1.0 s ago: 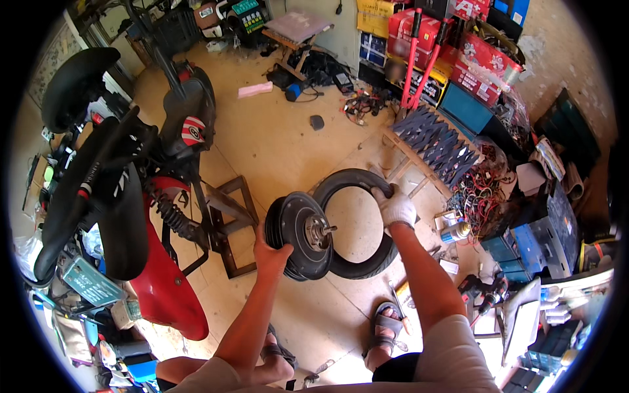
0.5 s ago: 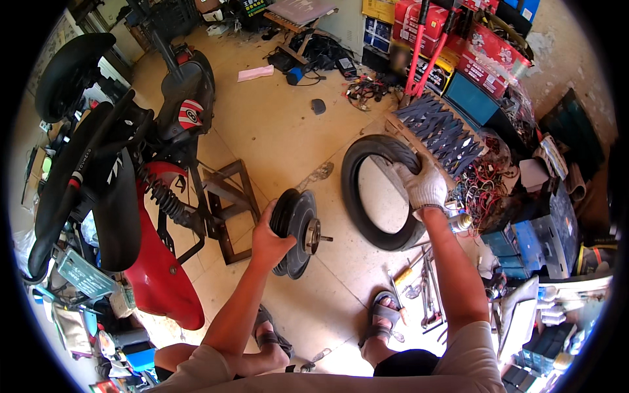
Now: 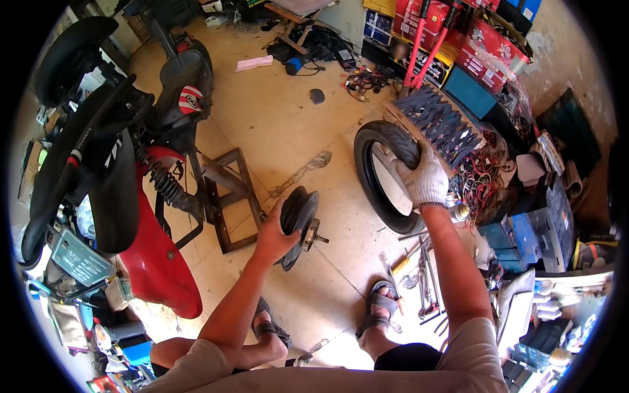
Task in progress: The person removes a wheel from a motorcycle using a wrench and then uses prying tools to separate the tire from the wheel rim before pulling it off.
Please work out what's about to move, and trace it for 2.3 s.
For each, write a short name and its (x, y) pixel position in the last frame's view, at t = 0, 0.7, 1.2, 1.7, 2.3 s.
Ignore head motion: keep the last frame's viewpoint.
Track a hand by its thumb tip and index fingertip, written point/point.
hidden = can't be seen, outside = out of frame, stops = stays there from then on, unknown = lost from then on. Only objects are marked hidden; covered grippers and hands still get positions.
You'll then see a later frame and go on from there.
black rubber tire: (392, 177) (394, 223) outside outside outside
black wheel rim with hub motor: (299, 228) (289, 242) (280, 265) (270, 290) (270, 290)
left hand: (300, 231)/(284, 198) (283, 247)/(263, 228) (276, 345)/(247, 305) (196, 345)/(177, 318) (293, 369)/(307, 351)
right hand: (396, 162)/(424, 143) (403, 228)/(432, 200) unknown

